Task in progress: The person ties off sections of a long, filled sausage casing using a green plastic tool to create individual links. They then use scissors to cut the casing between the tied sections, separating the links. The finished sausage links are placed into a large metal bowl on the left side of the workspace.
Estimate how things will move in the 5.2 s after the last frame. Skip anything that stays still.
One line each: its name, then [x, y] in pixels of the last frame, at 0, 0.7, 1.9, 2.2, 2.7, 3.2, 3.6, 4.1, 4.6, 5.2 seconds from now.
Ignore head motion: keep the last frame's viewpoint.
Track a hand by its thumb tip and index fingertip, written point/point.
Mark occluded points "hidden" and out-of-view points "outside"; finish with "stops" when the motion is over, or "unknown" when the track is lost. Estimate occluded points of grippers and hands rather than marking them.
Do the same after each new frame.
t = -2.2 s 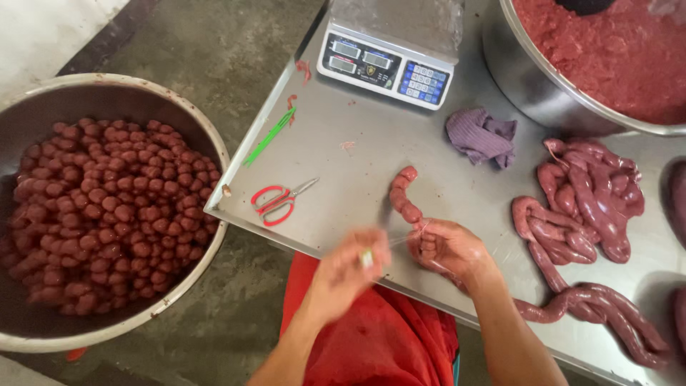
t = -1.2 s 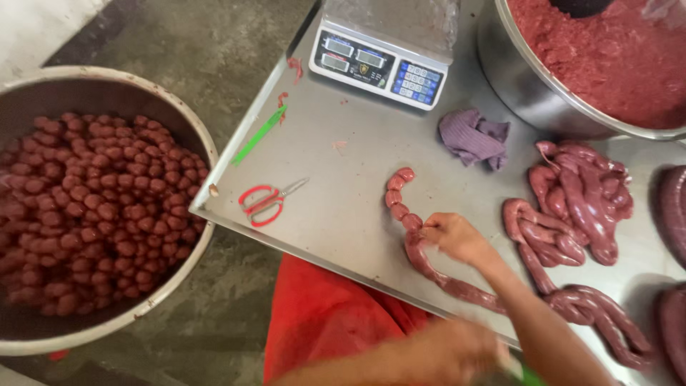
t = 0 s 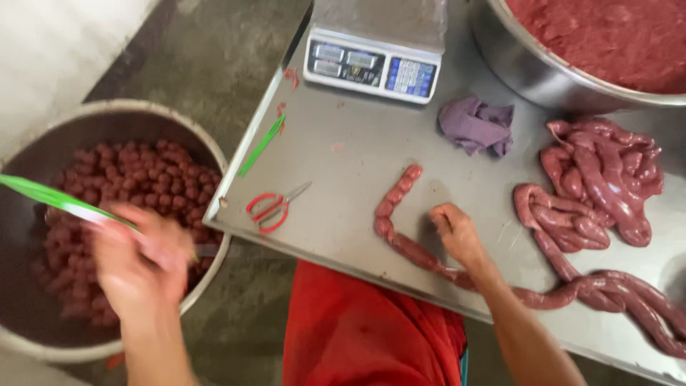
green plastic needle wound with white string: [66, 203] [298, 292] [438, 217] [383, 234] [194, 295] [251, 202] [384, 226] [470, 210] [387, 193] [366, 255]
long filled sausage casing with tied links: [459, 278] [499, 285] [484, 284] [478, 280] [473, 281] [501, 298] [474, 272] [465, 271] [465, 265] [457, 265]
left hand: [100, 225]/[140, 230] [294, 309]/[298, 307] [434, 224]/[437, 208] [409, 274]/[423, 261] [272, 312]/[317, 289] [272, 214]/[287, 187] [371, 234]/[379, 214] [455, 218]/[453, 214] [389, 218]/[389, 201] [370, 279]/[387, 275]
right hand: [435, 216]/[434, 215] [404, 231]/[404, 227] [402, 234]/[409, 213] [400, 236]/[409, 211] [387, 227]/[389, 225] [406, 225]/[408, 225] [408, 230]/[411, 217] [388, 255]/[392, 234] [399, 238]/[404, 225] [387, 236]/[404, 230]

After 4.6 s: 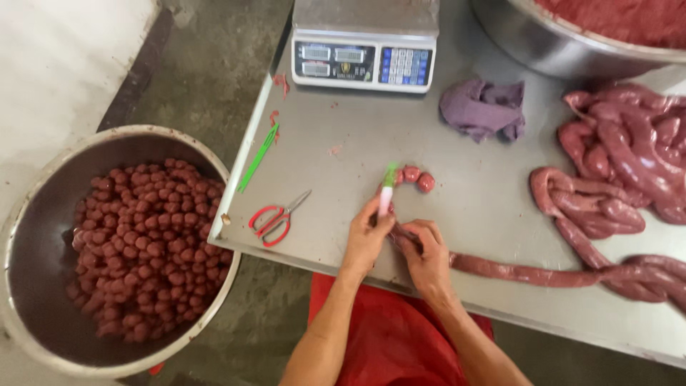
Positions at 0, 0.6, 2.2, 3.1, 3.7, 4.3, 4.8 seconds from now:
green plastic needle wound with white string: [387, 193] [361, 266] [213, 194] [429, 229] [307, 238] [442, 246] [357, 230]
long filled sausage casing with tied links: [474, 265] [467, 264] [509, 269] [493, 277] [493, 271] [505, 276] [486, 273]
left hand: [392, 219]/[390, 201] [366, 293]/[385, 285] [273, 205]/[286, 211] [412, 233]/[415, 216] [340, 259]/[350, 265] [436, 265]/[437, 247] [363, 243]/[368, 238]
right hand: [402, 240]/[406, 226] [391, 238]/[408, 230] [432, 234]/[429, 231] [423, 241]/[419, 233] [421, 241]/[428, 243] [433, 253]/[424, 247] [412, 236]/[419, 225]

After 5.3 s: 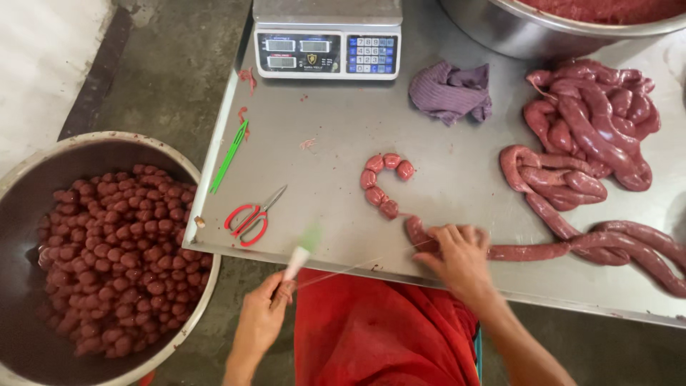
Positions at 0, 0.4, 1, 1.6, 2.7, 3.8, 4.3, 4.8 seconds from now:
green plastic needle wound with white string: [299, 258] [427, 212] [415, 123] [333, 176] [313, 233] [383, 229] [317, 365] [304, 247]
long filled sausage casing with tied links: [502, 253] [468, 262] [448, 254] [454, 255] [495, 264] [462, 256] [455, 259] [474, 266]
left hand: [300, 284]/[303, 278] [398, 202]/[397, 197] [410, 166]/[413, 161] [350, 199]/[349, 194] [297, 266]/[300, 242] [363, 248]/[370, 221] [351, 335]/[353, 329] [310, 269]/[309, 251]
right hand: [421, 251]/[432, 232] [407, 236]/[411, 225] [387, 241]/[390, 226] [377, 237]/[391, 223] [394, 226]/[401, 219] [389, 252]/[387, 237] [375, 248]/[391, 240] [387, 233]/[393, 228]

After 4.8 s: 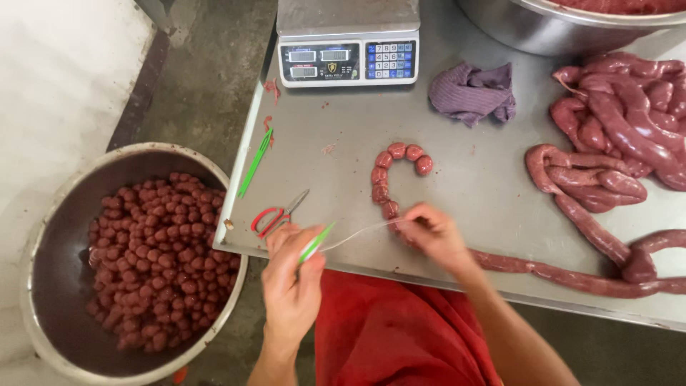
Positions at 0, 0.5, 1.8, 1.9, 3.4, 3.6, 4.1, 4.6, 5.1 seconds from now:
green plastic needle wound with white string: [315, 243] [413, 195] [356, 184] [361, 209] [404, 208] [399, 227] [402, 203] [412, 245] [310, 261]
long filled sausage casing with tied links: [491, 262] [477, 258] [468, 244] [466, 246] [482, 258] [478, 252] [476, 251] [476, 252] [511, 267]
left hand: [321, 264]/[320, 247] [397, 182]/[400, 162] [369, 193]/[373, 189] [370, 219]/[377, 212] [392, 223]/[400, 204] [383, 243]/[387, 218] [406, 219]/[408, 218] [413, 263]/[421, 254] [317, 278]/[319, 266]
right hand: [401, 229]/[407, 224] [402, 233]/[407, 222] [390, 230]/[404, 220] [391, 228]/[404, 223] [413, 247]/[413, 230] [412, 244]/[408, 231] [400, 238]/[413, 232] [404, 230]/[412, 228] [432, 251]/[443, 235]

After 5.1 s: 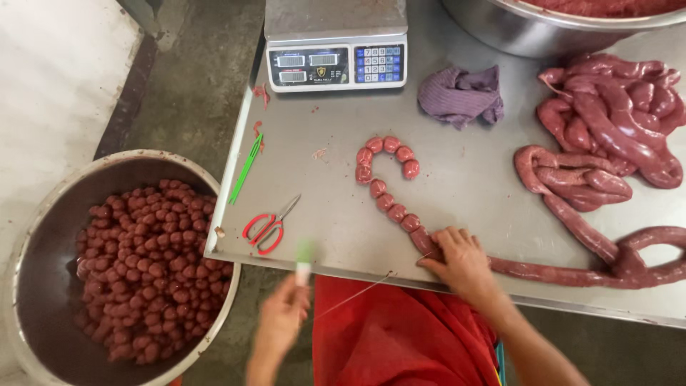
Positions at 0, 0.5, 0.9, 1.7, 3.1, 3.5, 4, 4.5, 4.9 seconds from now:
green plastic needle wound with white string: [303, 268] [416, 192] [434, 174] [317, 308] [429, 176] [358, 217] [387, 226] [342, 362] [209, 308]
long filled sausage casing with tied links: [504, 266] [456, 257] [477, 256] [462, 249] [472, 257] [471, 256] [464, 255] [460, 255] [475, 261]
left hand: [312, 285]/[313, 273] [399, 164]/[387, 139] [426, 193]/[425, 189] [351, 293]/[357, 293] [410, 212]/[411, 199] [363, 239]/[363, 228] [372, 244]/[375, 217] [370, 333]/[369, 322] [268, 308]/[289, 290]
right hand: [425, 252]/[435, 237] [387, 228]/[394, 212] [407, 234]/[402, 220] [385, 238]/[403, 231] [394, 247]/[392, 234] [398, 244]/[399, 231] [393, 239]/[395, 232] [386, 241]/[399, 235] [391, 232]/[394, 229]

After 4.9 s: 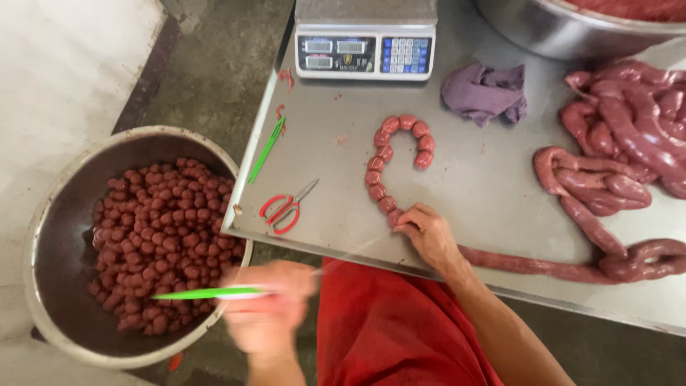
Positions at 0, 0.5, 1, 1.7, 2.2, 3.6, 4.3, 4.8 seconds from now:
green plastic needle wound with white string: [220, 293] [293, 276] [373, 223] [298, 213] [214, 234] [438, 277] [392, 226] [379, 256]
long filled sausage casing with tied links: [480, 258] [495, 270] [474, 275] [478, 262] [494, 267] [519, 270] [495, 267] [492, 257]
left hand: [278, 295]/[299, 278] [292, 293]/[293, 286] [361, 245]/[361, 223] [275, 227]/[279, 226] [242, 246]/[253, 247] [438, 281]/[433, 268] [384, 234]/[387, 225] [379, 260]/[381, 254]
right hand: [398, 227]/[400, 224] [400, 236]/[400, 245] [402, 231]/[399, 225] [393, 221]/[398, 221] [401, 214]/[403, 220] [409, 229]/[402, 235] [429, 244]/[435, 218] [409, 227]/[406, 232]

